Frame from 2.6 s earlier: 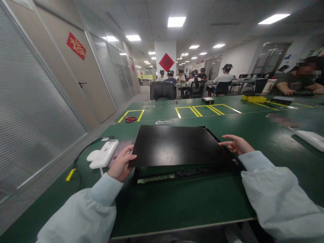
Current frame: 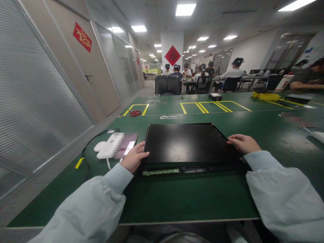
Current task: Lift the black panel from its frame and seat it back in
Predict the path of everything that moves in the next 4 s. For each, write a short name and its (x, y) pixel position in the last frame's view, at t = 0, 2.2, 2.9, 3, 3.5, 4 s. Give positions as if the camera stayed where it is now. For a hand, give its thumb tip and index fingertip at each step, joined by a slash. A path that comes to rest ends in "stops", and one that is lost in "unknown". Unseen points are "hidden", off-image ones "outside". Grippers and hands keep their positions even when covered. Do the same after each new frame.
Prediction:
left hand: (152, 155)/(149, 143) (150, 157)/(149, 145) (150, 156)/(151, 149) (150, 155)/(151, 149) (149, 155)/(150, 148) (146, 155)/(149, 147)

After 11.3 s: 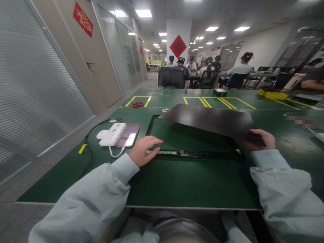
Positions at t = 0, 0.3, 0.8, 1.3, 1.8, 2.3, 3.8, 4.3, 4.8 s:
flat black display panel: (211, 119) (205, 126) (199, 130) (188, 127) (186, 126) (187, 130) (188, 130) stops
left hand: (158, 148)/(163, 144) (158, 146)/(161, 138) (151, 139)/(148, 130) (143, 133)/(135, 125) (144, 135)/(135, 128) (147, 137)/(138, 131) (150, 137)/(142, 134) (153, 138)/(146, 134) (155, 146)/(151, 139)
right hand: (247, 132)/(251, 126) (244, 133)/(245, 127) (242, 133)/(244, 129) (236, 134)/(231, 127) (236, 130)/(233, 124) (235, 129)/(230, 125) (235, 130)/(231, 128) (231, 133)/(228, 130) (229, 134)/(228, 131)

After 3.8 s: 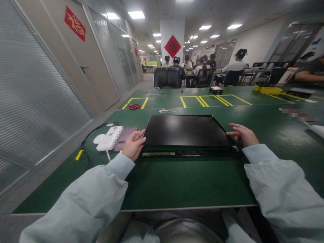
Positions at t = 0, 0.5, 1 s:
left hand: (147, 139)/(139, 136) (150, 139)/(143, 136) (153, 148)/(148, 141)
right hand: (231, 127)/(227, 125) (226, 130)/(224, 127) (225, 131)/(224, 129)

